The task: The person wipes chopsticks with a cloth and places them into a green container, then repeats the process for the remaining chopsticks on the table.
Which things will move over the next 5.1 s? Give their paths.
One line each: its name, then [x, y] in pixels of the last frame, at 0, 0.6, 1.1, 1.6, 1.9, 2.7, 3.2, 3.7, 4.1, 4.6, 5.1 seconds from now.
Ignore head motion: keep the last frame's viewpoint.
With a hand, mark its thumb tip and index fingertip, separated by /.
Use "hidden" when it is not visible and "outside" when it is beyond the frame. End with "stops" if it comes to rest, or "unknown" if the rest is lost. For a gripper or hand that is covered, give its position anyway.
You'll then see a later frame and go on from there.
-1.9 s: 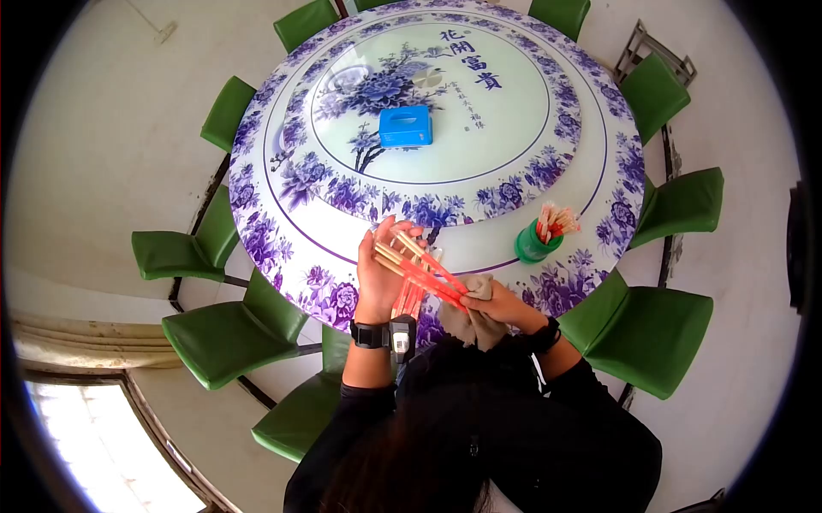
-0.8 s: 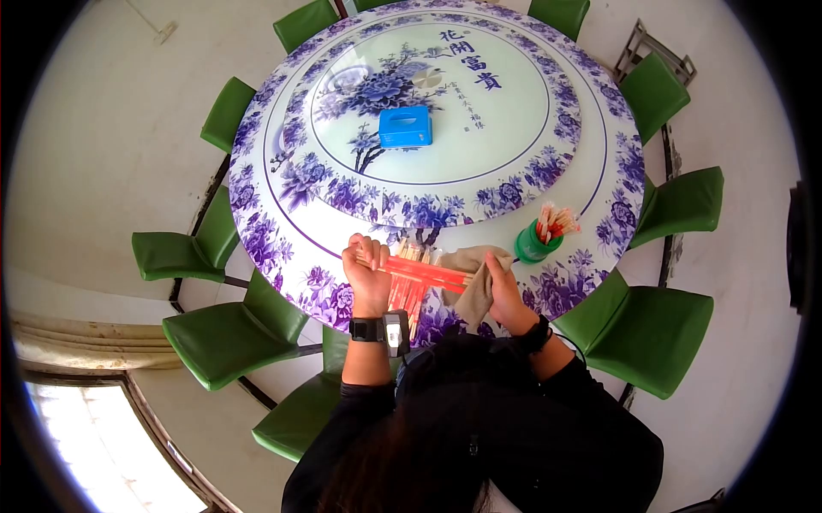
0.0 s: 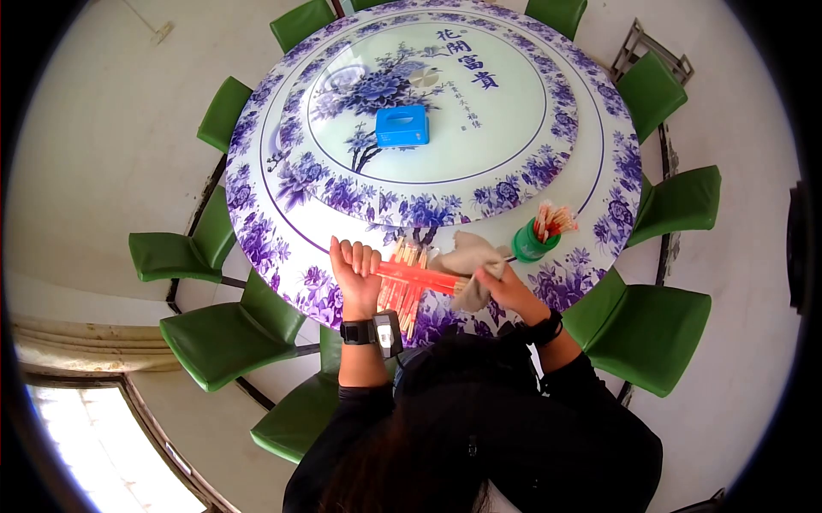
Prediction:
beige cloth: [471, 264] [465, 289] [558, 306] [569, 316] [571, 320] [560, 304] [526, 287] [510, 292] [510, 295] [464, 264] [460, 258]
bunch of red-sleeved chopsticks: [410, 273] [427, 279] [511, 237] [579, 213] [573, 222] hidden hidden hidden hidden hidden hidden
bunch of red-sleeved chopsticks: hidden hidden hidden hidden hidden hidden hidden [391, 278] [394, 270] [465, 228] [482, 236]
left hand: [331, 238]/[346, 261] [365, 231]/[374, 268] [451, 164]/[453, 205] [585, 162]/[571, 190] [582, 185]/[572, 206] [509, 202]/[499, 175] [392, 310]/[379, 295] [385, 304]/[373, 303] [389, 291]/[388, 290] [431, 272]/[442, 278] [450, 291]/[458, 283]
right hand: [482, 263]/[475, 263] [446, 301]/[449, 286] [543, 311]/[548, 310] [557, 316]/[563, 317] [561, 318]/[564, 318] [550, 305]/[556, 307] [515, 293]/[525, 293] [498, 299]/[512, 297] [496, 300]/[507, 294] [463, 297]/[455, 273] [460, 292]/[454, 274]

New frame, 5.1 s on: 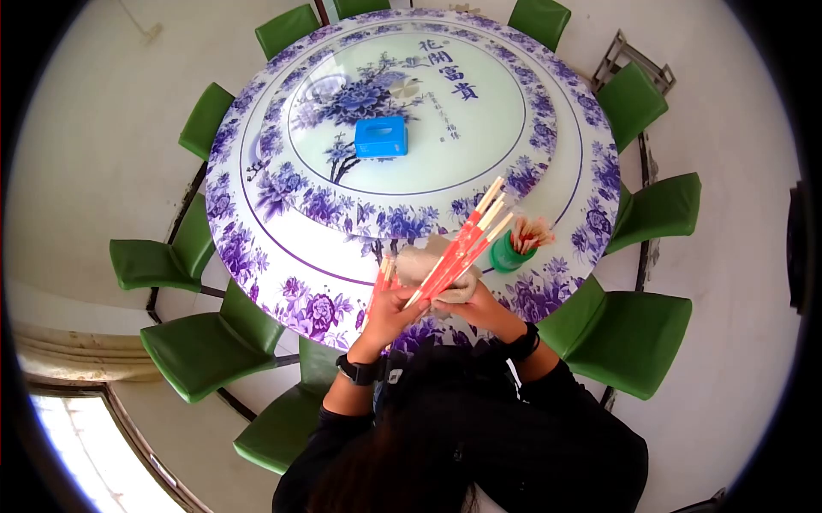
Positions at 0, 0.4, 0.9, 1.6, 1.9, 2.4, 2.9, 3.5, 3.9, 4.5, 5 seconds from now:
beige cloth: [437, 271] [448, 286] [443, 276] [453, 265] [448, 264] [501, 227] [427, 265] [453, 224] [447, 238] [433, 268] [438, 258]
bunch of red-sleeved chopsticks: [459, 249] [447, 251] [461, 252] [480, 238] [473, 239] [483, 252] [450, 228] [447, 246] [448, 240] [460, 232] [465, 230]
left hand: [427, 303]/[435, 295] [419, 297]/[421, 284] [432, 309]/[436, 301] [441, 303]/[445, 316] [433, 296]/[439, 302] [439, 305]/[441, 309] [419, 293]/[423, 300] [410, 301]/[415, 307] [407, 298]/[414, 303] [429, 297]/[436, 279] [436, 294]/[436, 304]
right hand: [437, 304]/[431, 286] [462, 307]/[448, 278] [450, 296]/[444, 269] [471, 247]/[475, 236] [465, 252]/[466, 240] [534, 208]/[522, 200] [448, 241]/[445, 234] [477, 213]/[467, 205] [472, 219]/[468, 210] [449, 254]/[447, 242] [458, 247]/[455, 236]

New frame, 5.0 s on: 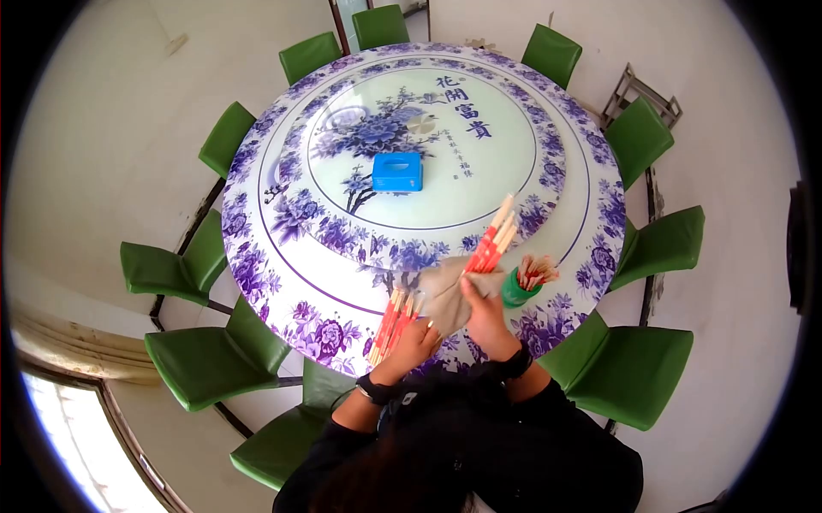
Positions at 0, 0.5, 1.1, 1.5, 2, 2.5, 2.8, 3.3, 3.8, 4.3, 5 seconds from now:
beige cloth: [450, 291] [496, 261] [511, 247] [513, 252] [506, 260] [507, 259] [496, 259] [443, 295] [449, 345] [510, 341] [546, 345]
bunch of red-sleeved chopsticks: [475, 265] [479, 280] [470, 295] [469, 295] [463, 294] [465, 298] [467, 292] [462, 252] [427, 321] [471, 279] [540, 267]
left hand: [445, 325]/[444, 335] [441, 333]/[448, 331] [432, 331]/[431, 343] [429, 319]/[432, 332] [416, 309]/[424, 332] [423, 316]/[435, 326] [430, 312]/[442, 321] [419, 320]/[425, 300] [417, 290]/[419, 317] [428, 229]/[437, 262] [546, 263]/[548, 256]
right hand: [468, 282]/[466, 271] [512, 251]/[510, 239] [526, 237]/[524, 227] [531, 245]/[532, 235] [523, 251]/[525, 242] [533, 248]/[526, 239] [521, 250]/[509, 238] [453, 287]/[452, 278] [445, 345]/[440, 333] [512, 346]/[508, 335] [545, 348]/[547, 339]

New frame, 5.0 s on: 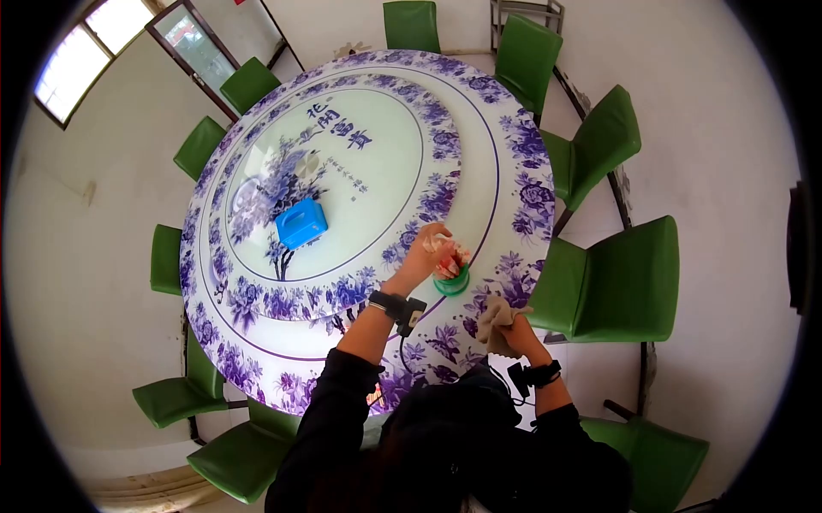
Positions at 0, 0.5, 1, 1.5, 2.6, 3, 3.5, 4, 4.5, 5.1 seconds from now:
beige cloth: [497, 322] [489, 320] [482, 324] [470, 325] [447, 328] [391, 339] [348, 342] [348, 343] [355, 355] [365, 359]
bunch of red-sleeved chopsticks: hidden hidden hidden hidden [353, 357] [326, 331] [337, 310] [355, 307] [368, 317] [358, 373]
left hand: [448, 248]/[447, 240] [448, 248]/[442, 223] [452, 270]/[444, 238] [339, 387]/[337, 382] [355, 377]/[354, 379] [328, 365]/[335, 366] [333, 357]/[337, 353] [346, 359]/[350, 355] [363, 379]/[372, 379] [356, 410]/[366, 416]
right hand: [496, 326]/[497, 315] [488, 322]/[489, 312] [481, 322]/[482, 315] [470, 323]/[471, 314] [448, 331]/[446, 318] [404, 350]/[397, 336] [352, 366]/[342, 355] [357, 368]/[344, 354] [357, 347]/[362, 330] [376, 340]/[369, 321]

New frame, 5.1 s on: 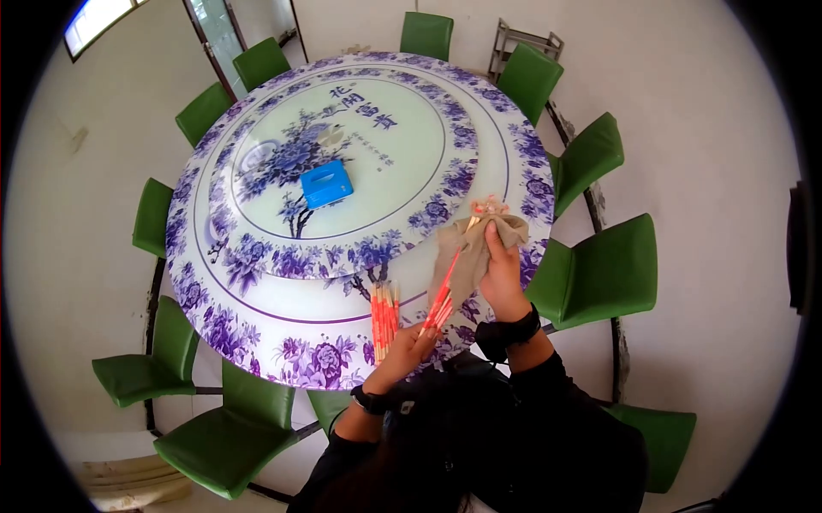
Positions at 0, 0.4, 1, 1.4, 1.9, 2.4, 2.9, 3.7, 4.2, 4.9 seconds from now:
beige cloth: [473, 251] [429, 266] [434, 268] [418, 297] [463, 210] [412, 275] [419, 302] [506, 286] [552, 286] [551, 278]
bunch of red-sleeved chopsticks: [453, 276] [422, 304] [431, 285] [429, 254] [446, 250] [422, 224] [377, 306] [425, 251] [494, 174] [483, 206]
left hand: [434, 330]/[440, 340] [404, 350]/[414, 361] [417, 335]/[429, 344] [426, 310]/[425, 293] [432, 304]/[436, 321] [417, 291]/[409, 271] [393, 297]/[389, 274] [396, 233]/[408, 252] [493, 154]/[496, 167] [488, 198]/[486, 193]
right hand: [492, 226]/[480, 215] [450, 243]/[436, 236] [453, 244]/[440, 239] [421, 284]/[414, 282] [473, 188]/[462, 186] [413, 262]/[404, 265] [408, 317]/[407, 316] [497, 296]/[492, 292] [548, 280]/[547, 277] [547, 271]/[544, 267]

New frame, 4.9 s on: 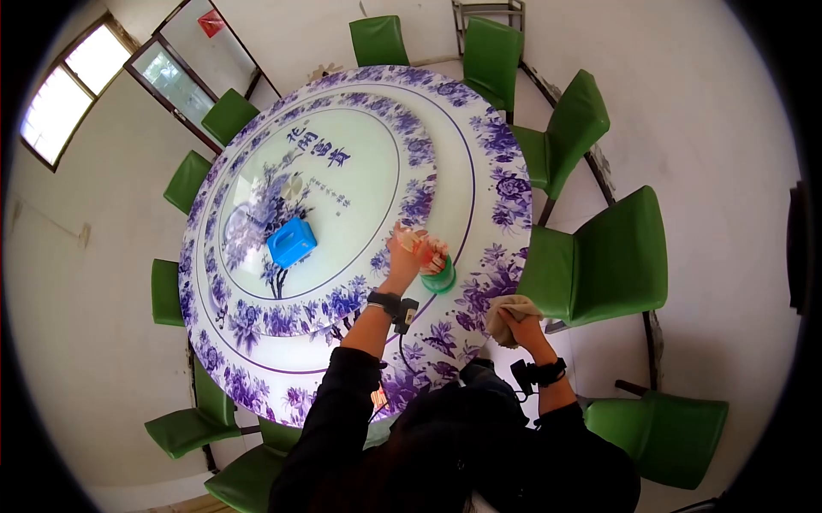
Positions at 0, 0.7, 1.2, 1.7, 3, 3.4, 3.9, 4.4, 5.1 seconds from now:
beige cloth: [509, 317] [509, 318] [504, 325] [486, 324] [366, 358] [350, 369] [343, 373] [347, 323] [340, 367]
bunch of red-sleeved chopsticks: hidden hidden hidden hidden [326, 330] [346, 336] [342, 330] [340, 334] [340, 317]
left hand: [423, 241]/[421, 233] [434, 243]/[424, 224] [436, 248]/[420, 226] [352, 383]/[345, 379] [331, 372]/[346, 371] [342, 380]/[351, 382] [341, 380]/[351, 390] [346, 378]/[361, 384] [355, 373]/[347, 363]
right hand: [501, 313]/[503, 304] [502, 314]/[502, 307] [498, 320]/[500, 314] [477, 319]/[483, 312] [373, 378]/[366, 374] [364, 390]/[350, 380] [335, 369]/[335, 367] [351, 293]/[350, 295] [337, 358]/[331, 355]

